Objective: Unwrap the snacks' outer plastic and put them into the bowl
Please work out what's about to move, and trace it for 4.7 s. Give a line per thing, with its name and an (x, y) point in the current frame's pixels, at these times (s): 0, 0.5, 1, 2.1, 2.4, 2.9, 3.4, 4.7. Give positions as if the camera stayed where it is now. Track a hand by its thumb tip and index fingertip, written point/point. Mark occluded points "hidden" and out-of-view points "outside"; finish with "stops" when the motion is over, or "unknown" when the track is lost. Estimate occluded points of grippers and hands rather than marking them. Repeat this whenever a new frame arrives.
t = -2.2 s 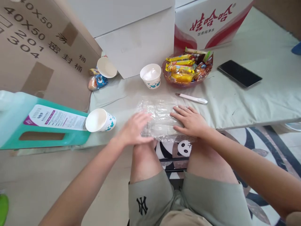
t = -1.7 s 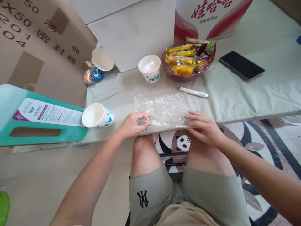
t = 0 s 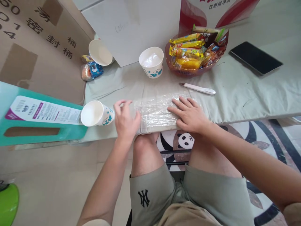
clear plastic wrap: (160, 113) (170, 122) (169, 119) (175, 112) (181, 113) (181, 116) (178, 126) (151, 48)
left hand: (142, 114)/(139, 103) (160, 131)/(168, 122) unknown
right hand: (177, 119)/(169, 109) (206, 122)/(195, 112) (184, 112)/(180, 97) (196, 99)/(199, 88) (186, 110)/(189, 101) (192, 108)/(189, 112) (198, 119)/(196, 116) (174, 102)/(174, 103)

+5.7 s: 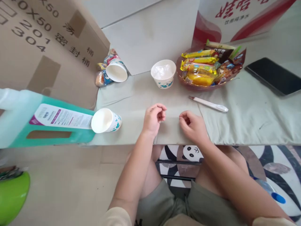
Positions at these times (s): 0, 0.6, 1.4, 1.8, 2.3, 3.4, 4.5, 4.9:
clear plastic wrap: hidden hidden hidden (121, 86) (175, 107) (181, 111) (182, 109) (183, 109)
blue snack packets: (107, 78) (107, 78) (100, 81) (130, 88) (174, 108) (178, 112) (182, 109) (181, 110)
white utility knife: (210, 104) (210, 104) (210, 104) (210, 104) (210, 104) (204, 98) (205, 112) (205, 119)
left hand: (163, 111)/(164, 112) (138, 98)/(137, 100) (133, 99)/(130, 101) (138, 96)/(138, 99) (177, 109)/(174, 102) (181, 114)/(179, 104) (185, 120)/(178, 100) (185, 120)/(178, 102)
right hand: (180, 119)/(180, 120) (124, 96)/(121, 96) (104, 83)/(97, 75) (126, 97)/(128, 81) (192, 116)/(194, 106) (205, 105)/(203, 100) (192, 110)/(193, 107) (195, 121)/(195, 118)

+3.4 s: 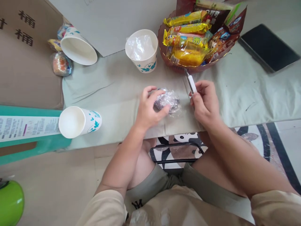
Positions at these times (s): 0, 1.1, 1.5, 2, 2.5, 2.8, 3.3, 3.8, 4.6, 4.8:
clear plastic wrap: (168, 102) (169, 99) (170, 99) (172, 100) (155, 99) (152, 98) (149, 100) (157, 101) (155, 120) (153, 122)
white utility knife: (192, 85) (193, 103) (194, 113) (239, 92) (219, 90) (213, 97) (211, 92) stops
left hand: (167, 105)/(164, 93) (173, 111)/(163, 88) (173, 111)/(164, 90) (173, 111)/(170, 94) (141, 94)/(135, 88) (120, 87)/(129, 94) (129, 90)/(129, 97) (131, 93)/(132, 94) (133, 123)/(133, 128) (126, 111)/(123, 116)
right hand: (194, 93)/(191, 87) (179, 100)/(180, 96) (183, 113)/(183, 109) (228, 80)/(215, 86) (205, 86)/(211, 100) (204, 90)/(206, 80) (187, 101)/(182, 101) (192, 96)/(188, 82) (180, 120)/(174, 118) (177, 112)/(173, 98)

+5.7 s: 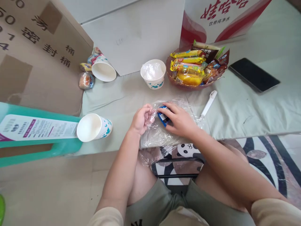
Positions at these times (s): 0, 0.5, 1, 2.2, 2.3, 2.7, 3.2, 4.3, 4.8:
clear plastic wrap: (162, 131) (168, 129) (175, 121) (163, 125) (162, 124) (167, 123) (171, 118) (168, 116) (165, 118)
blue snack packets: (164, 116) (178, 108) (219, 57) (208, 61) stops
left hand: (151, 109)/(149, 111) (150, 108)/(148, 109) (149, 106)/(147, 110) (138, 101)/(137, 103) (130, 99)/(129, 101) (161, 142)/(163, 133) (141, 117)/(136, 120) (137, 110)/(137, 115) (141, 110)/(139, 119)
right hand: (167, 123)/(157, 111) (180, 112)/(170, 105) (224, 50)/(215, 36) (171, 127)/(164, 119) (171, 128)/(164, 118) (176, 122)/(170, 107) (196, 134)/(184, 120) (200, 114)/(204, 97) (190, 114)/(187, 106)

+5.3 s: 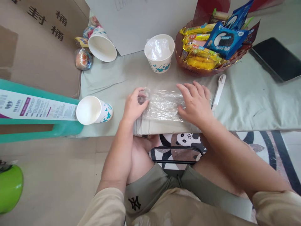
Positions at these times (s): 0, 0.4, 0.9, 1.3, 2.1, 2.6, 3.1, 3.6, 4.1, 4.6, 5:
clear plastic wrap: (164, 105) (164, 121) (170, 99) (175, 100) (172, 107) (172, 105) (177, 101) (175, 106) (173, 97) (179, 92) (181, 98)
left hand: (148, 102)/(145, 91) (155, 115)/(154, 97) (165, 98)/(165, 96) (165, 96)/(164, 95) (157, 92)/(159, 101) (156, 101)/(155, 93) (165, 103)/(166, 99) (158, 97)/(158, 100) (162, 100)/(158, 89) (178, 99)/(177, 94) (178, 99)/(175, 99)
right hand: (181, 104)/(176, 85) (174, 117)/(169, 106) (173, 97)/(178, 98) (177, 95)/(182, 95) (182, 97)/(181, 99) (187, 96)/(189, 82) (186, 95)/(189, 89) (186, 99)/(185, 98) (182, 99)/(187, 92) (177, 101)/(179, 102) (176, 102)/(182, 91)

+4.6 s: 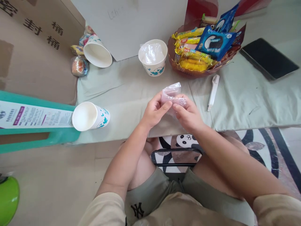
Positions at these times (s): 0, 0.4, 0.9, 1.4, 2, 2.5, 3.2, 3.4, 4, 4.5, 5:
clear plastic wrap: (172, 95) (175, 100) (144, 82) (160, 50) (155, 46) (158, 11) outside outside outside hidden hidden
blue snack packets: (216, 40) (216, 40) (216, 40) (216, 40) (219, 35) (219, 35) hidden outside outside outside hidden
white paper bowl with blue print: (153, 57) (153, 57) (153, 57) (153, 57) (153, 54) (153, 23) outside outside outside outside hidden
brown translucent snack bowl: (205, 53) (205, 53) (205, 53) (205, 53) (203, 48) (201, 48) outside outside outside outside outside
left hand: (172, 101)/(172, 96) (173, 101)/(171, 101) (135, 79)/(132, 83) (156, 56)/(156, 62) (154, 66)/(155, 67) (155, 44)/(158, 46) outside outside (253, 14)/(258, 13) (228, 30)/(232, 31) (229, 21)/(227, 23)
right hand: (172, 103)/(175, 104) (172, 104)/(177, 93) (174, 97)/(175, 95) (173, 98)/(172, 98) (207, 76)/(210, 63) (201, 75)/(206, 73) outside outside outside outside (260, 36)/(261, 17)

